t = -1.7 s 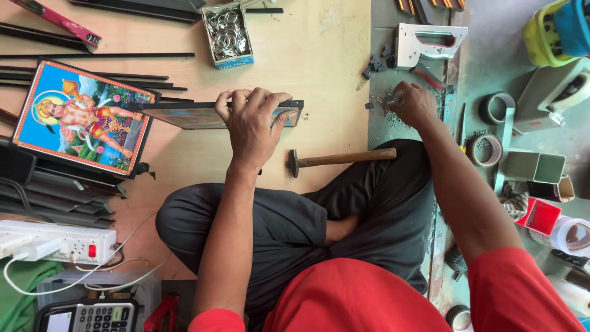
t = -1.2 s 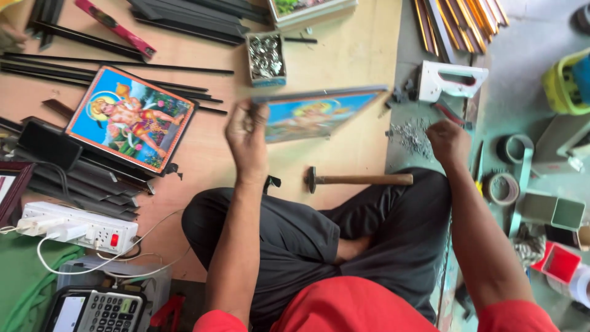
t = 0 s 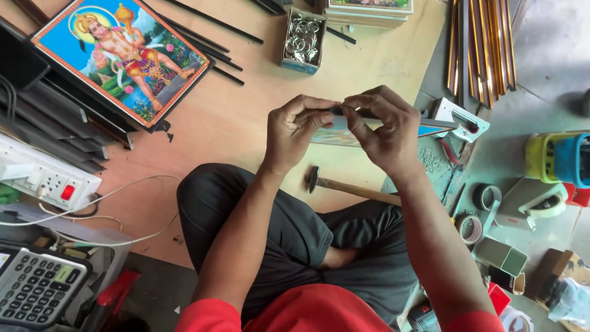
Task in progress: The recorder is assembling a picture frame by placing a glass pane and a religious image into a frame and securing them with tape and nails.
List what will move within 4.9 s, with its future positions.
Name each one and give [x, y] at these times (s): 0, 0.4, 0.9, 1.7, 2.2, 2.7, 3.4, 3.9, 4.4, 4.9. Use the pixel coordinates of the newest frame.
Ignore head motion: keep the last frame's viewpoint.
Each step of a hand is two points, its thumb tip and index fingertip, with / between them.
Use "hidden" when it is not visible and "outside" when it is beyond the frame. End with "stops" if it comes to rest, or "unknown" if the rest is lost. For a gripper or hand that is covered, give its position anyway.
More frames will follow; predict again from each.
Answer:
blue Hanuman picture with black frame: [369, 129] [382, 132] [382, 136] [383, 135] [383, 137] [345, 123] [316, 99] stops
wooden-handled hammer: [358, 191] [358, 191] [355, 194] [388, 138] [383, 140] [368, 171] [349, 167] stops
left hand: [328, 113]/[332, 103] [335, 119]/[336, 113] [335, 120]/[335, 121] [334, 118]/[332, 120] [331, 122]/[333, 113] [288, 87]/[288, 80] [383, 136]/[363, 118] [392, 136]/[370, 115] [390, 135]/[371, 115] [384, 134]/[368, 112]
right hand: [348, 111]/[350, 102] [345, 123]/[343, 111] [347, 212]/[350, 184] [414, 170]/[415, 141] [438, 173]/[433, 170] [389, 190]/[389, 166] [387, 124]/[394, 124] [397, 121]/[400, 114] [399, 124]/[405, 105] [389, 132]/[393, 115]

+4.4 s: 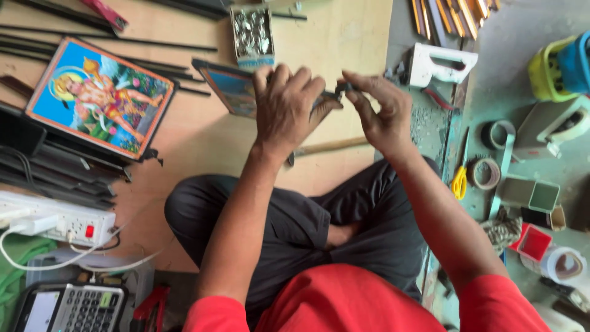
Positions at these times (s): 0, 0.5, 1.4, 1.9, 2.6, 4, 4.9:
blue Hanuman picture with black frame: [254, 90] [258, 89] [271, 92] [270, 97] [266, 103] [273, 98] [275, 95]
wooden-handled hammer: [332, 146] [332, 146] [332, 146] [332, 146] [332, 146] [333, 143] [429, 116]
small black corner piece: [343, 89] [335, 94] [343, 94] [352, 91] [344, 101] [350, 96] [351, 93]
left hand: [343, 107]/[318, 90] [338, 106]/[316, 89] [339, 101]/[340, 88] [349, 100]/[348, 82] [354, 104]/[335, 98] [347, 96]/[344, 92] [350, 93]/[346, 91]
right hand: [348, 92]/[346, 71] [344, 103]/[339, 85] [414, 133]/[413, 129] [439, 114]/[438, 108] [353, 98]/[355, 94] [337, 152]/[323, 136] [446, 144]/[449, 119]

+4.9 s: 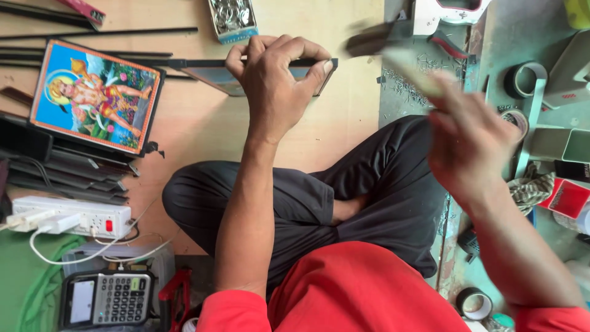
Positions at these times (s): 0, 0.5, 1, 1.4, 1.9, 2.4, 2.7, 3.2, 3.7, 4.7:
blue Hanuman picture with black frame: [249, 77] [247, 79] [249, 75] [249, 76] [278, 73] [320, 77] [323, 76] [323, 80] [336, 70] [328, 64]
wooden-handled hammer: [419, 81] [429, 74] [385, 70] [434, 78] [336, 142] [336, 142] [336, 142] [336, 142] [336, 142] [333, 134]
left hand: [331, 63]/[325, 62] [328, 66]/[322, 63] [325, 66]/[321, 53] [325, 65]/[318, 55] [292, 55]/[284, 40] [253, 98]/[249, 87] [252, 92]/[257, 95] [254, 95]/[256, 90] [259, 94]/[259, 83] [254, 84]/[254, 83]
right hand: [442, 110]/[442, 82] [446, 100]/[453, 69] [430, 97]/[415, 75] [452, 106]/[450, 72] [379, 88]/[383, 86] [416, 78]/[421, 78] [434, 77]/[432, 72] [298, 85]/[299, 82] [261, 89]/[260, 85] [332, 137]/[326, 123]

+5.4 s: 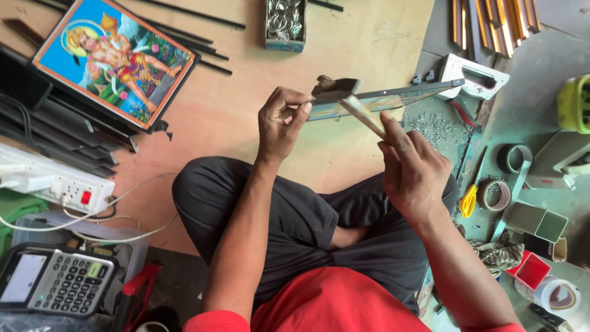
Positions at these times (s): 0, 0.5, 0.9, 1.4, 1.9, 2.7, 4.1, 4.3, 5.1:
blue Hanuman picture with black frame: [378, 101] [372, 104] [369, 106] [227, 55] [105, 90] stops
wooden-handled hammer: [373, 122] [391, 98] [352, 125] [365, 145] [356, 125] stops
long thin black frame strip: [189, 12] [189, 12] [189, 12] [189, 12] [189, 12] [189, 12] [280, 31] [429, 113] hidden
left hand: [307, 104]/[307, 102] [308, 108]/[305, 97] [299, 106]/[302, 100] [154, 16]/[154, 30] [20, 15]/outside [291, 43]/[285, 31] outside outside outside
right hand: [379, 141]/[381, 111] [392, 130]/[382, 112] [381, 141]/[377, 109] [363, 146]/[366, 144] [361, 123]/[366, 114] outside [319, 73]/[311, 66] [553, 166]/[550, 164] [452, 112]/[450, 99]

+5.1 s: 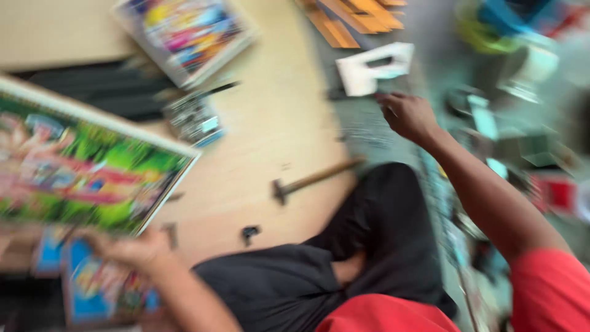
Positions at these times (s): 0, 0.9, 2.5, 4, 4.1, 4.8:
green deity picture board: [83, 166] outside [90, 180] [218, 146] [227, 161] [224, 152]
long thin black frame strip: hidden [231, 137] hidden hidden hidden [447, 29]
left hand: [80, 229]/[78, 198] outside [55, 246]/[71, 231] [190, 183]/[178, 182] [196, 180]/[187, 176] [206, 168]/[170, 142]
right hand: [385, 109]/[377, 100] [308, 123]/[308, 122] unknown

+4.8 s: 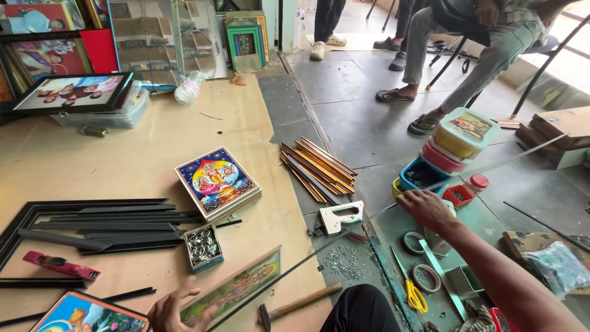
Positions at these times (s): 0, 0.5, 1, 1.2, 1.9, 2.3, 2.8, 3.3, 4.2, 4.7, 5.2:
green deity picture board: [234, 290] [238, 288] [233, 287] [230, 284] [229, 289] [232, 287] [232, 284] [236, 288] [237, 276] [219, 288] [213, 274]
long thin black frame strip: [387, 208] [379, 213] [365, 221] [369, 217] [294, 236] [299, 240] [287, 243] [303, 246] [332, 225] [320, 232] [324, 209]
yellow-handled scissors: [410, 286] [410, 286] [410, 286] [410, 286] [410, 286] [410, 286] [410, 286] [410, 286] [410, 286] [418, 280] [367, 309]
left hand: [213, 310]/[191, 283] [196, 307]/[198, 297] [200, 295]/[191, 279] [197, 293]/[186, 287] [219, 287]/[216, 283] [199, 287]/[184, 280] [183, 283]/[174, 285] [179, 290]/[181, 290] [283, 243]/[290, 231] [286, 253]/[286, 246] [283, 234]/[277, 234]
right hand: [409, 206]/[400, 196] [410, 204]/[409, 201] [410, 209]/[408, 203] [414, 206]/[413, 203] [256, 269]/[240, 266] [266, 259]/[257, 254] [265, 260]/[254, 257] [268, 265]/[257, 258] [303, 246]/[296, 243] [421, 288]/[426, 282] [371, 322]/[370, 316]

